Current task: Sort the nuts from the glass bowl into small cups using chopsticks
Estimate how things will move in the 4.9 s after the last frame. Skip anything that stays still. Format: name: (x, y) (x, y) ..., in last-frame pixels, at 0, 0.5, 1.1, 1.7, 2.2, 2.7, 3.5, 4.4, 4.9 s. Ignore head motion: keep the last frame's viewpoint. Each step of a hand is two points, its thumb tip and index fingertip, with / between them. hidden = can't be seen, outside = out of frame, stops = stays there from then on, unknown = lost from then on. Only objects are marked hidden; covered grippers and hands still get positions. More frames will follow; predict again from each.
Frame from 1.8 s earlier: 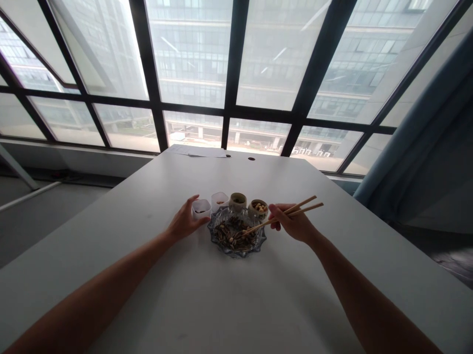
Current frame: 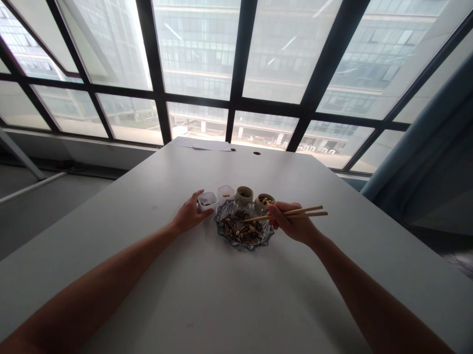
pair of wooden chopsticks: (285, 214) (289, 204) (290, 203) (306, 200) (299, 205) (305, 206) (294, 205) (294, 201) (300, 201)
pale green ceramic cup: (245, 195) (245, 195) (245, 195) (247, 194) (253, 189) (248, 192) stops
left hand: (212, 210)/(203, 190) (209, 209)/(205, 190) (213, 207)/(202, 188) (253, 200)/(245, 182) (255, 198)/(254, 174) (252, 198)/(248, 178) (213, 205)/(204, 188) (212, 207)/(203, 188) (229, 197)/(222, 182)
right hand: (268, 207)/(270, 220) (285, 189)/(278, 203) (287, 189)/(280, 202) (310, 185)/(294, 195) (292, 193)/(284, 201) (302, 190)/(288, 203) (285, 192)/(280, 207) (294, 186)/(285, 201) (299, 185)/(287, 201)

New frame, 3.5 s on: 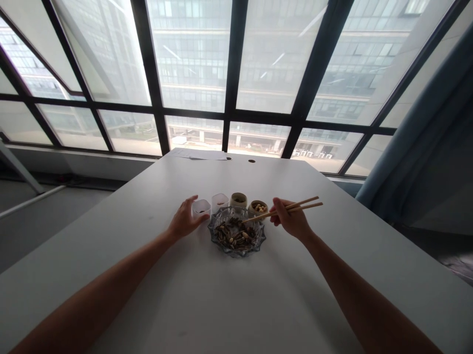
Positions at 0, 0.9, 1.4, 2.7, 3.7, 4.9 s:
pair of wooden chopsticks: (283, 210) (284, 207) (289, 206) (267, 217) (284, 215) (249, 198)
left hand: (208, 213)/(199, 197) (207, 215)/(198, 197) (224, 204)/(216, 190) (223, 204)/(216, 190) (206, 216)/(197, 200) (205, 216)/(198, 200)
right hand: (273, 198)/(271, 213) (283, 192)/(276, 207) (287, 191)/(277, 206) (255, 208)/(257, 221) (270, 203)/(272, 220) (239, 189)/(240, 201)

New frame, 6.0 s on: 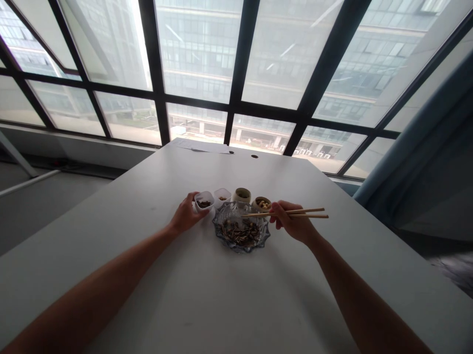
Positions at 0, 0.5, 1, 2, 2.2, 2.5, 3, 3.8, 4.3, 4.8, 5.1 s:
pair of wooden chopsticks: (286, 213) (289, 216) (286, 216) (296, 208) (296, 206) (297, 204) (259, 200) (276, 222) (276, 219) (275, 218) (283, 212)
right hand: (272, 204)/(272, 217) (272, 208)/(274, 220) (271, 207)/(273, 220) (291, 194)/(283, 207) (295, 191)/(285, 204) (296, 189)/(285, 202) (251, 187)/(245, 201) (263, 211)/(262, 226) (261, 210)/(261, 224) (263, 207)/(261, 221) (283, 199)/(275, 211)

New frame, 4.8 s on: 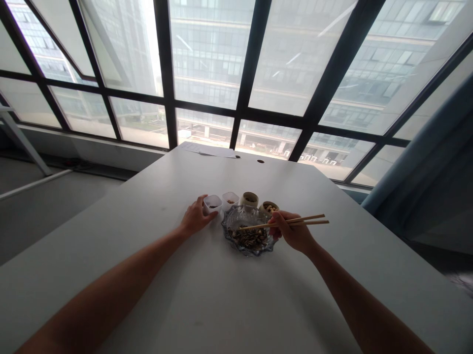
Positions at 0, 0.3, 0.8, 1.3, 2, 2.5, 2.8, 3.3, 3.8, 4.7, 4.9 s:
pair of wooden chopsticks: (285, 223) (292, 218) (292, 218) (296, 214) (273, 203) (292, 230) (274, 226) (291, 233) (286, 234) (290, 228) (289, 227)
left hand: (215, 212)/(207, 196) (215, 212)/(207, 196) (217, 205)/(209, 187) (233, 202)/(230, 184) (234, 204)/(231, 187) (228, 204)/(222, 190) (221, 206)/(207, 189) (216, 210)/(204, 195) (216, 210)/(206, 195) stops
right hand: (273, 212)/(270, 225) (292, 205)/(283, 216) (295, 204)/(284, 215) (302, 200)/(289, 211) (265, 193)/(260, 205) (276, 217)/(276, 232) (266, 215)/(262, 228) (290, 218)/(280, 231) (283, 222)/(273, 232) (295, 216)/(282, 224) (295, 215)/(280, 223)

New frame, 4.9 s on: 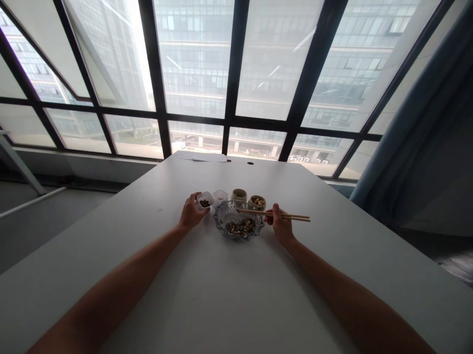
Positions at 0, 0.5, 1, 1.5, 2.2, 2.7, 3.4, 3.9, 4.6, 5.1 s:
pair of wooden chopsticks: (273, 214) (271, 214) (260, 222) (262, 221) (273, 206) (238, 193) (264, 209) (262, 212) (266, 209) (272, 203)
right hand: (276, 203)/(267, 213) (272, 202)/(264, 213) (251, 212)/(248, 223) (252, 211)/(250, 223) (275, 194)/(266, 204) (234, 182)/(233, 195) (255, 201)/(257, 214) (253, 204)/(255, 215) (259, 197)/(258, 210) (269, 191)/(264, 202)

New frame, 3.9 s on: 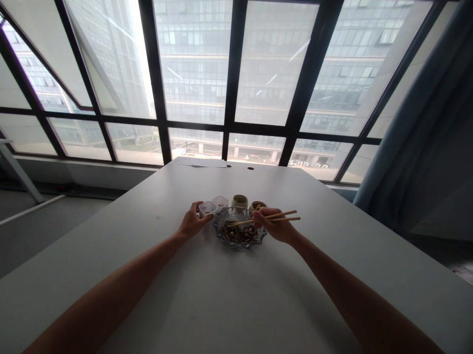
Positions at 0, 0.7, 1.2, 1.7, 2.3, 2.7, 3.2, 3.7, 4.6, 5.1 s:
pair of wooden chopsticks: (265, 219) (269, 216) (275, 210) (242, 204) (266, 217) (268, 214) (267, 214) (271, 208) (275, 204) (278, 203)
right hand: (254, 211)/(257, 222) (261, 203)/(260, 217) (271, 196)/(266, 209) (239, 193)/(238, 204) (254, 208)/(255, 220) (257, 205)/(258, 216) (255, 208)/(257, 218) (264, 197)/(264, 209) (269, 192)/(267, 205) (271, 191)/(266, 201)

